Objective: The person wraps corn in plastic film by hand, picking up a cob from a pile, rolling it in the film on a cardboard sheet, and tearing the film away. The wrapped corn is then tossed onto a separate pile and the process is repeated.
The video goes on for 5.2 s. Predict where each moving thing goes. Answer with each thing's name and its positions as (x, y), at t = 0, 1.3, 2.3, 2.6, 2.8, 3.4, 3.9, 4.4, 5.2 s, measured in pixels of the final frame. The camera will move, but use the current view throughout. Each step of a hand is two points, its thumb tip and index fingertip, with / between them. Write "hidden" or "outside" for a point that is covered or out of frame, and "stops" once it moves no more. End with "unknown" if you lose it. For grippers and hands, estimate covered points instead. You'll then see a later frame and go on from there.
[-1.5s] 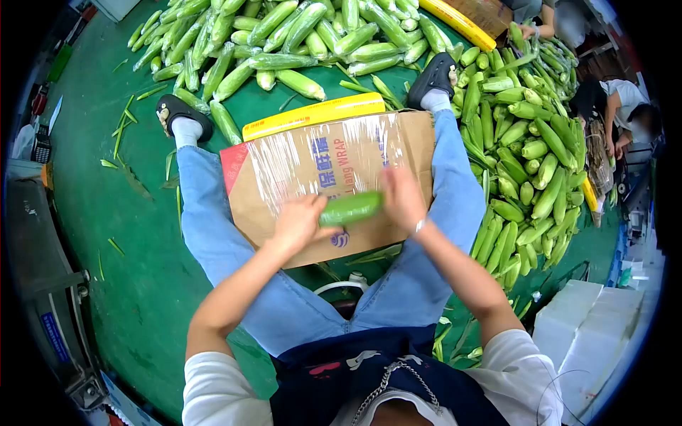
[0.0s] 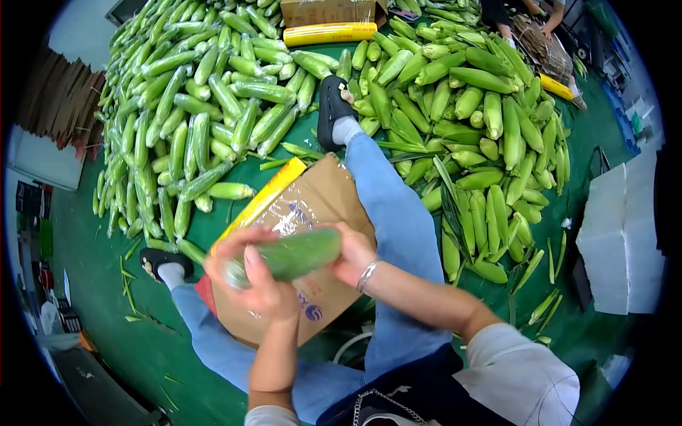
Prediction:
green corn cob: hidden (289, 259) (315, 279) (307, 257) (345, 289) (404, 364) (294, 229) (218, 76) (287, 154)
left hand: (253, 249)/(225, 227) (233, 319)/(236, 330) (293, 303)/(264, 285) (288, 280)/(265, 262) (320, 294)/(326, 302) (386, 384)/(372, 378) (274, 210)/(280, 175) (190, 97)/(201, 96) (216, 317)/(217, 316)
right hand: (340, 220)/(325, 225) (293, 271)/(264, 263) (307, 271)/(302, 255) (264, 263)/(263, 259) (283, 286)/(268, 268) (422, 330)/(415, 347) (358, 185)/(349, 189) (360, 96)/(350, 90) (467, 167)/(469, 148)

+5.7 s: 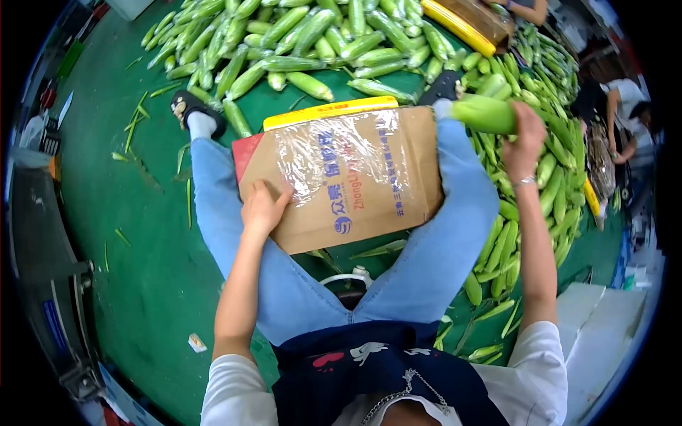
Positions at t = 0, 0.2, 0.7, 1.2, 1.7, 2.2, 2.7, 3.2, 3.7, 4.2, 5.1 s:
green corn cob: (485, 114) (343, 117) (336, 165) (356, 161) (349, 166) (340, 208) (366, 190) (368, 248) (447, 89) outside hidden
green corn cob: hidden hidden hidden hidden hidden hidden hidden hidden hidden (469, 132) (330, 165)
left hand: (291, 194)/(264, 188) (305, 196)/(280, 184) (298, 157)/(305, 160) (337, 188)/(330, 151) (331, 184)/(329, 150) (331, 217)/(324, 178) (362, 205)/(339, 187) (353, 255)/(339, 267) (432, 99)/(429, 112) (371, 27)/(361, 20) (263, 180)/(269, 191)
right hand: (510, 129)/(515, 102) (370, 136)/(364, 105) (356, 183)/(341, 154) (554, 147)/(561, 145) (405, 193)/(403, 184) (362, 201)/(371, 185) (339, 175)/(333, 158) (383, 216)/(376, 213) (425, 154)/(411, 159) (457, 142)/(453, 135) (343, 173)/(336, 150)

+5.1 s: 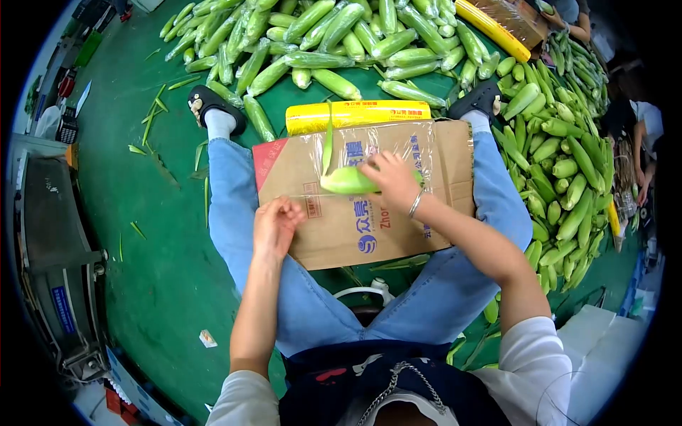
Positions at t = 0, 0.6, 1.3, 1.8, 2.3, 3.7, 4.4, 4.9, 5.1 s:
green corn cob: (357, 180) (382, 176) (373, 203) (393, 292) (469, 118) hidden hidden hidden hidden
green corn cob: hidden hidden hidden hidden hidden (370, 179) (379, 184) (391, 180) (383, 234)
left hand: (282, 195)/(289, 208) (361, 195)/(352, 169) (373, 214)/(365, 185) (386, 309)/(370, 305) (466, 96)/(475, 122) (312, 202)/(305, 201) (357, 169)/(354, 168) (372, 204)/(363, 175) (376, 255)/(366, 225)
right hand: (371, 189)/(365, 164) (455, 157)/(455, 156) (361, 185)/(356, 179) (419, 243)/(415, 245) (497, 173)/(495, 157) (378, 195)/(372, 166) (383, 197)/(371, 167) (445, 168)/(449, 165) (406, 224)/(409, 216)

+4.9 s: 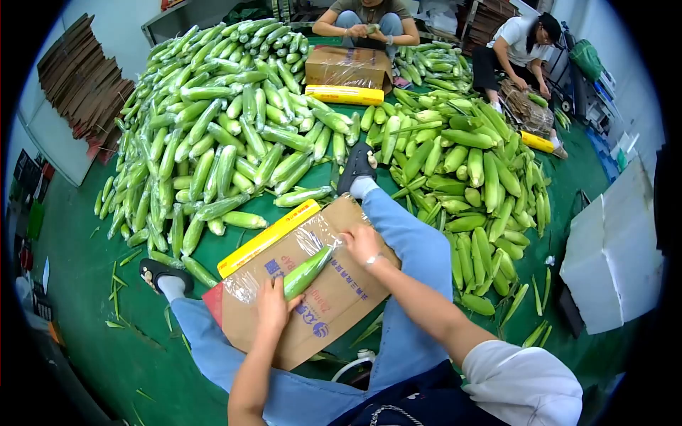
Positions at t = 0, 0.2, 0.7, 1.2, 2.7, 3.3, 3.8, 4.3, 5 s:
green corn cob: (305, 274) (322, 314) (303, 291) (371, 364) hidden hidden hidden hidden hidden
green corn cob: hidden hidden hidden hidden (336, 197) (293, 293) (306, 273) (306, 307) (375, 365)
left hand: (301, 297)/(282, 281) (326, 331)/(306, 314) (304, 301)/(285, 284) (359, 367)/(369, 380) (261, 314)/(243, 316) (253, 308)/(259, 311) (301, 299)/(282, 277) (305, 319)/(283, 295) (364, 357)/(373, 369)
right hand: (341, 240)/(344, 236) (334, 297)/(335, 291) (283, 284)/(279, 281) (309, 310)/(298, 294) (352, 210)/(347, 185) (315, 294)/(293, 277) (354, 281)/(355, 269) (315, 298)/(320, 280) (305, 312)/(291, 294)

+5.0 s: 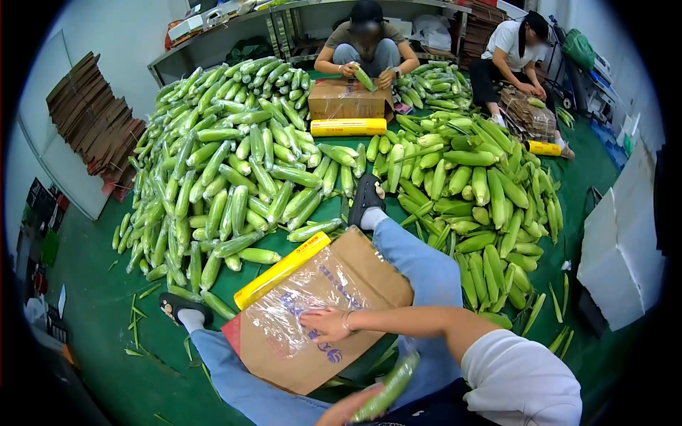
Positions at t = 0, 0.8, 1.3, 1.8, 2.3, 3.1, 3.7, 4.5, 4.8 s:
green corn cob: (387, 388) (305, 266) (188, 158) hidden hidden hidden hidden hidden hidden
green corn cob: hidden hidden (476, 184) (403, 157) (298, 310) (320, 318) (320, 330) (448, 395) outside
left hand: (376, 380)/(386, 392) (307, 261)/(315, 268) (201, 183)/(203, 183) (268, 356)/(253, 353) (273, 356)/(279, 363) (316, 347)/(299, 330) (321, 340)/(303, 328) (441, 412)/(432, 413) outside
right hand: (319, 340)/(305, 324) (385, 251)/(380, 244) (488, 184)/(471, 175) (400, 149)/(403, 138) (308, 320)/(286, 305) (353, 271)/(350, 266) (301, 326)/(303, 324) (433, 363)/(421, 363) (534, 368)/(521, 365)

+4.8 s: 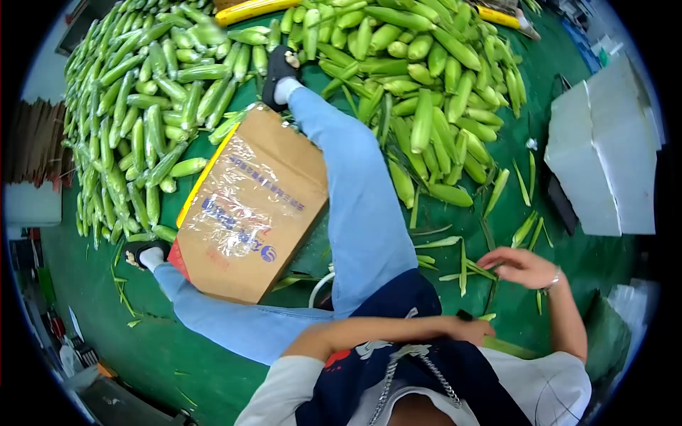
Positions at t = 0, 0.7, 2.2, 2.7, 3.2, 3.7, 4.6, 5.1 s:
green corn cob: (501, 347) (358, 256) hidden hidden hidden hidden hidden hidden
green corn cob: hidden hidden (367, 58) (213, 218) (244, 230) (268, 259) (300, 302) (354, 263)
left hand: (483, 352)/(484, 340) (392, 271)/(383, 217) (165, 209)/(149, 207) (235, 260)/(236, 266) (246, 241)/(223, 231) (273, 268)/(249, 256) (297, 308)/(308, 321) (327, 260)/(322, 253)
right hand: (493, 277)/(478, 267) (385, 225)/(385, 249) (383, 84)/(388, 60) (237, 228)/(218, 209) (264, 236)/(245, 221) (271, 227)/(273, 220) (260, 259)/(251, 245) (395, 221)/(393, 232)

